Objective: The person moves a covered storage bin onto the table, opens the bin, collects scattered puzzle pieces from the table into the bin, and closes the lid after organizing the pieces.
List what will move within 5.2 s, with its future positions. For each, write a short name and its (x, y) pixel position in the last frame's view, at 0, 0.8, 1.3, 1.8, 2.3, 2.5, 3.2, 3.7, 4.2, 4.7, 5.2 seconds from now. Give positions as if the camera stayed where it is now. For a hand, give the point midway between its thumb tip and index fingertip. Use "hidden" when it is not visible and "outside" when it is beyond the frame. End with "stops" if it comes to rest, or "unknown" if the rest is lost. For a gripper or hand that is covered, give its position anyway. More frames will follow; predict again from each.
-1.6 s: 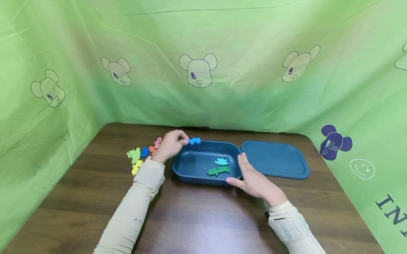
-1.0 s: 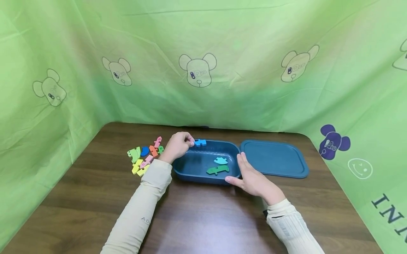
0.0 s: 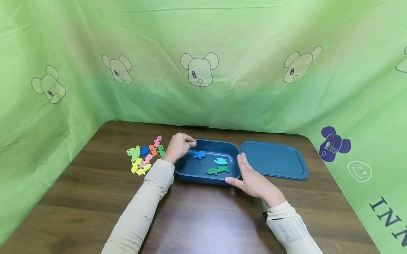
bright pink puzzle piece: (158, 141) (158, 141) (160, 140) (161, 140) (163, 139) (163, 139) (163, 139) (164, 135) (167, 132) (172, 134) (178, 137)
left hand: (207, 143) (168, 137) (165, 145) (167, 143) (167, 145) (167, 143) (167, 142) (172, 137) (174, 135) (178, 136) (184, 140)

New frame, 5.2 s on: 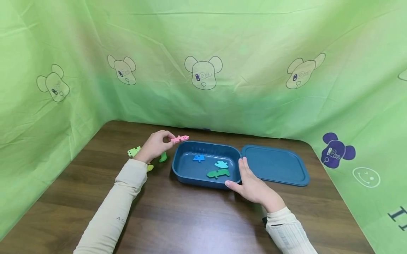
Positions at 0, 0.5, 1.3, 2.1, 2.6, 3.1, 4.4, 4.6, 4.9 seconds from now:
bright pink puzzle piece: (180, 139) (186, 143) (192, 150) (195, 155) (196, 158) (196, 161) (195, 168) stops
left hand: (186, 142) (192, 145) (197, 150) (199, 156) (200, 159) (200, 161) (173, 146) (158, 148) (147, 157)

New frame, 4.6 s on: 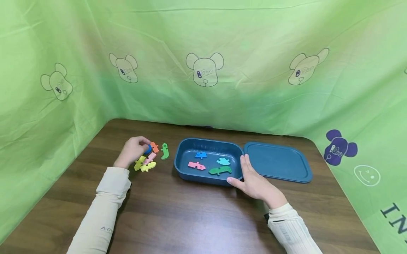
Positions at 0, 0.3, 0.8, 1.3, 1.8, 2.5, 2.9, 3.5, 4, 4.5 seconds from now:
yellow square-ended puzzle piece: (139, 163) (139, 163) (133, 164) (131, 165) (135, 166) (135, 160) (140, 153) (153, 151) (165, 150) (176, 151)
left hand: (160, 145) (150, 155) (143, 156) (142, 159) (145, 168) (140, 163) (147, 153) (160, 151) (172, 151) (183, 151)

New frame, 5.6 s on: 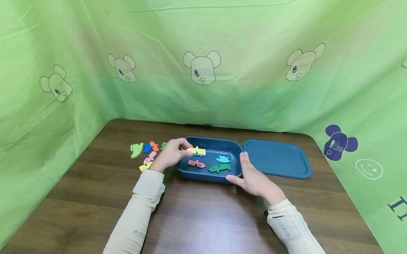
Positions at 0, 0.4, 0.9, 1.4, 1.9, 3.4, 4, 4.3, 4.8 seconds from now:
yellow square-ended puzzle piece: (196, 151) (204, 151) (208, 152) (210, 152) (209, 153) (206, 158) stops
yellow pointed puzzle piece: (146, 167) (146, 167) (146, 167) (146, 167) (146, 167) (148, 165) (148, 166) (149, 164) (155, 157)
left hand: (203, 151) (210, 152) (215, 153) (217, 152) (217, 151) (155, 168) (153, 170) (155, 167) (161, 161)

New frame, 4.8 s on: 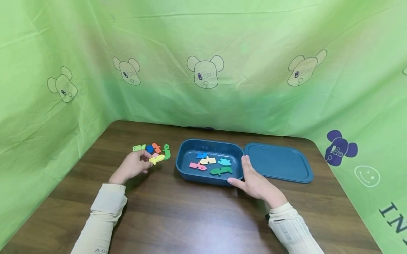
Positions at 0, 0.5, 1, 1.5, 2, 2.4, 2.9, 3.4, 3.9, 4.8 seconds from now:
yellow pointed puzzle piece: (157, 159) (166, 155) (177, 157) (185, 160) (189, 164) (191, 166) (191, 168) (194, 167) (189, 170) (189, 170)
left hand: (163, 162) (172, 158) (182, 159) (190, 161) (194, 165) (196, 166) (197, 167) (200, 167) (201, 166) (170, 153)

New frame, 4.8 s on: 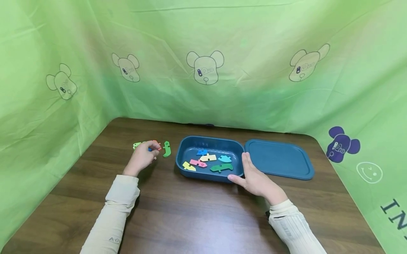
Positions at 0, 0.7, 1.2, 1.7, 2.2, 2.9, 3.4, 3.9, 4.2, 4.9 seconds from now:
light pink puzzle piece: hidden (153, 156) (154, 158) (159, 152) (165, 146) (177, 146) (190, 146) (200, 150) (204, 153) (215, 163)
left hand: (170, 151) (161, 163) (159, 160) (166, 152) (172, 148) (184, 146) (196, 147) (207, 150) (211, 153) (215, 154)

